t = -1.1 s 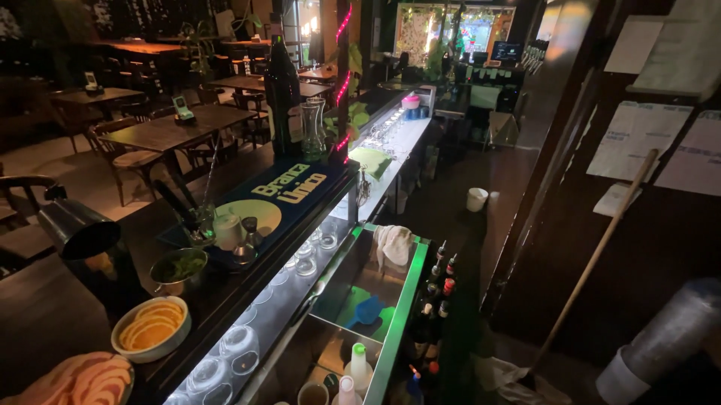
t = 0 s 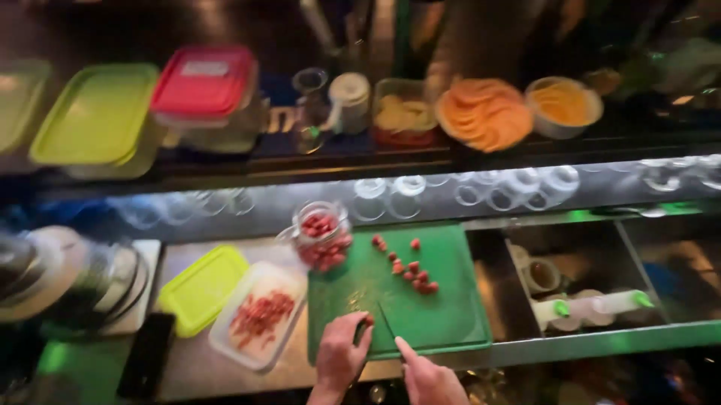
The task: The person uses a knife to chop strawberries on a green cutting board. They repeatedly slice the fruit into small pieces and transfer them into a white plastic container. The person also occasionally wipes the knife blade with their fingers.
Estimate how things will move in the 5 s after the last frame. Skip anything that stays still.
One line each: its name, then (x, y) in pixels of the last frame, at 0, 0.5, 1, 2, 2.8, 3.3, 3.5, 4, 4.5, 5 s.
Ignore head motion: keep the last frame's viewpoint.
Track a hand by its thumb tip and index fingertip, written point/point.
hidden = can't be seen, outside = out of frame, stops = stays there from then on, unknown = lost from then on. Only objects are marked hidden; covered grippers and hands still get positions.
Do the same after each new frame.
small knife: (390, 326) (345, 343) (341, 340) (358, 353) (379, 329) (359, 324) (353, 320) (361, 321) (361, 322) (355, 321)
strawberry: (368, 321) (330, 328) (327, 324) (334, 326) (338, 325) (337, 328) (335, 325) stops
left hand: (369, 325)/(367, 312) (332, 333)/(329, 324) (330, 336)/(326, 326) (316, 343)/(313, 328) (342, 329)/(336, 319) (338, 331)/(336, 322) (336, 331)/(335, 322) (336, 328)/(333, 320) (336, 329)/(332, 323) (336, 329)/(331, 329)
right hand: (406, 366)/(397, 335) (369, 375)/(352, 346) (367, 375)/(351, 347) (390, 382)/(373, 356) (410, 343)/(392, 329) (395, 330)/(365, 320) (390, 327)/(360, 318) (396, 326)/(367, 315) (395, 329)/(367, 318) (393, 330)/(363, 320)

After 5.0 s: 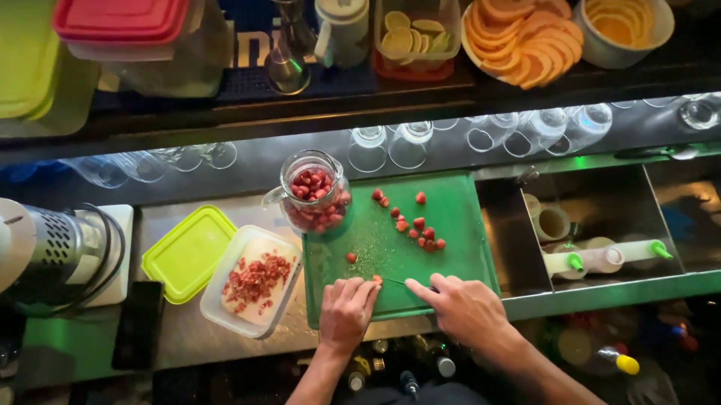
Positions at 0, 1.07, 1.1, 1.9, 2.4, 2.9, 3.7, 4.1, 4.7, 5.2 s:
small knife: (400, 282) (409, 291) (409, 293) (404, 289) (396, 291) (392, 291) (390, 293) (383, 277) (385, 285) (398, 296)
left hand: (379, 288)/(374, 287) (381, 281)/(373, 282) (382, 280)/(374, 281) (384, 283)/(379, 269) (385, 281)/(380, 272) (384, 281)/(379, 272) (380, 282)/(376, 274) (379, 283)/(375, 274) (378, 282)/(375, 276) (350, 267)/(348, 254)
right hand: (441, 301)/(409, 283) (446, 322)/(425, 294) (441, 323)/(423, 294) (419, 319)/(411, 292) (411, 329)/(403, 298) (405, 327)/(398, 296) (404, 327)/(397, 297) (399, 316)/(393, 287) (401, 323)/(392, 292) (420, 316)/(407, 300)

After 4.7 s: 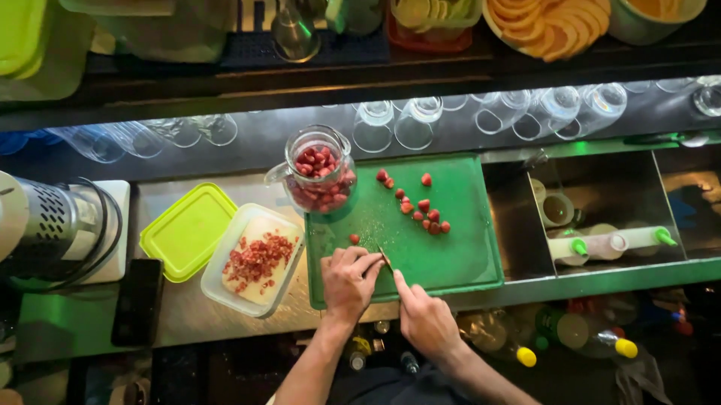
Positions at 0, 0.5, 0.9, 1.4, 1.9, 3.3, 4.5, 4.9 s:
small knife: (389, 264) (403, 274) (404, 272) (387, 266) (382, 265) (399, 277) (386, 268) (379, 269)
strawberry half: (354, 239) (354, 237) (365, 262) (364, 260) (365, 259) (367, 253) (371, 258) (370, 259)
left hand: (383, 261)/(380, 255) (354, 245)/(352, 232) (366, 267)/(363, 255) (361, 265)/(364, 257) (365, 262)/(365, 256) (369, 258)/(361, 257) (370, 260)/(369, 252) (369, 260)/(368, 254)
right hand: (404, 302)/(396, 271) (424, 294)/(412, 278) (431, 300)/(414, 274) (418, 295)/(398, 268) (413, 297)/(391, 268) (435, 313)/(414, 281) (397, 306)/(391, 275) (392, 307)/(386, 275)

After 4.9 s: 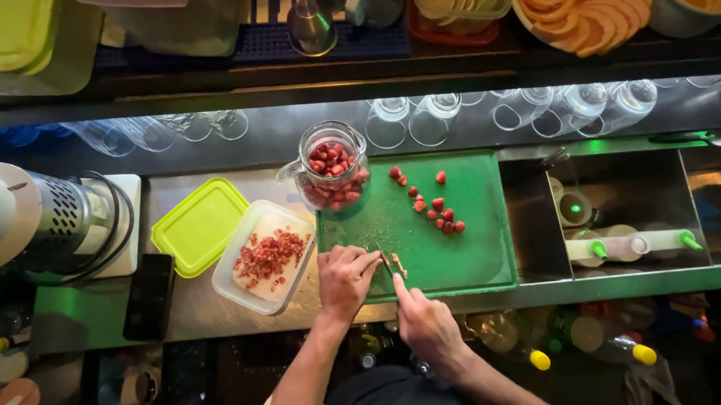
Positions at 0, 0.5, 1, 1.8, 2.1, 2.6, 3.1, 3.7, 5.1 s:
small knife: (389, 268) (387, 271) (399, 268) (383, 275) (386, 280) (387, 283) (387, 284) (397, 289) (381, 271)
small strawberry piece: hidden hidden (356, 273) (367, 267) (367, 266) (368, 267) (368, 268) (371, 263) (373, 264)
left hand: (379, 260)/(379, 253) (378, 259)/(376, 255) (358, 268)/(351, 253) (368, 271)/(363, 267) (367, 270)/(364, 266) (366, 272)/(363, 267) (365, 273)/(361, 268) (371, 271)/(364, 269) (373, 268)/(370, 262)
right hand: (401, 306)/(396, 274) (401, 310)/(395, 278) (421, 298)/(410, 268) (414, 305)/(397, 277) (420, 314)/(400, 283) (421, 316)/(399, 284) (422, 316)/(399, 283) (432, 326)/(410, 295) (401, 308)/(389, 279)

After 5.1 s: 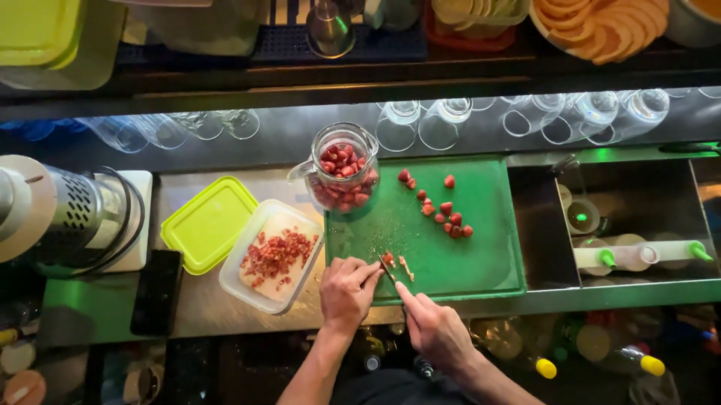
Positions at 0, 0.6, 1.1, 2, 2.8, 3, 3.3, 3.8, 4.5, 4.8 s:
small knife: (389, 273) (385, 272) (405, 283) (407, 254) (324, 261) (390, 279) (414, 284) (403, 247) (366, 239) (322, 250)
strawberry: (406, 267) (406, 267) (406, 267) (390, 248) (291, 246) hidden hidden hidden hidden hidden
strawberry half: (389, 259) (389, 259) (389, 259) (381, 245) (288, 246) hidden hidden hidden hidden hidden
small strawberry piece: (381, 267) (379, 268) (380, 266) (380, 249) (377, 241) (377, 241) (377, 241) (383, 241) (341, 236) (294, 237)
left hand: (381, 270)/(378, 265) (379, 271)/(375, 265) (377, 272)/(373, 265) (363, 286)/(360, 278) (329, 317)/(330, 308) (335, 307)/(335, 297) (347, 260)/(359, 233) (367, 240)/(381, 228) (303, 281)/(306, 255) (269, 300)/(272, 277)
right hand: (407, 311)/(397, 282) (404, 312)/(395, 283) (421, 310)/(414, 288) (441, 270)/(418, 251) (351, 270)/(347, 271) (419, 295)/(412, 290) (446, 294)/(437, 282) (424, 256)/(416, 248) (390, 251)/(383, 240) (345, 259)/(342, 262)

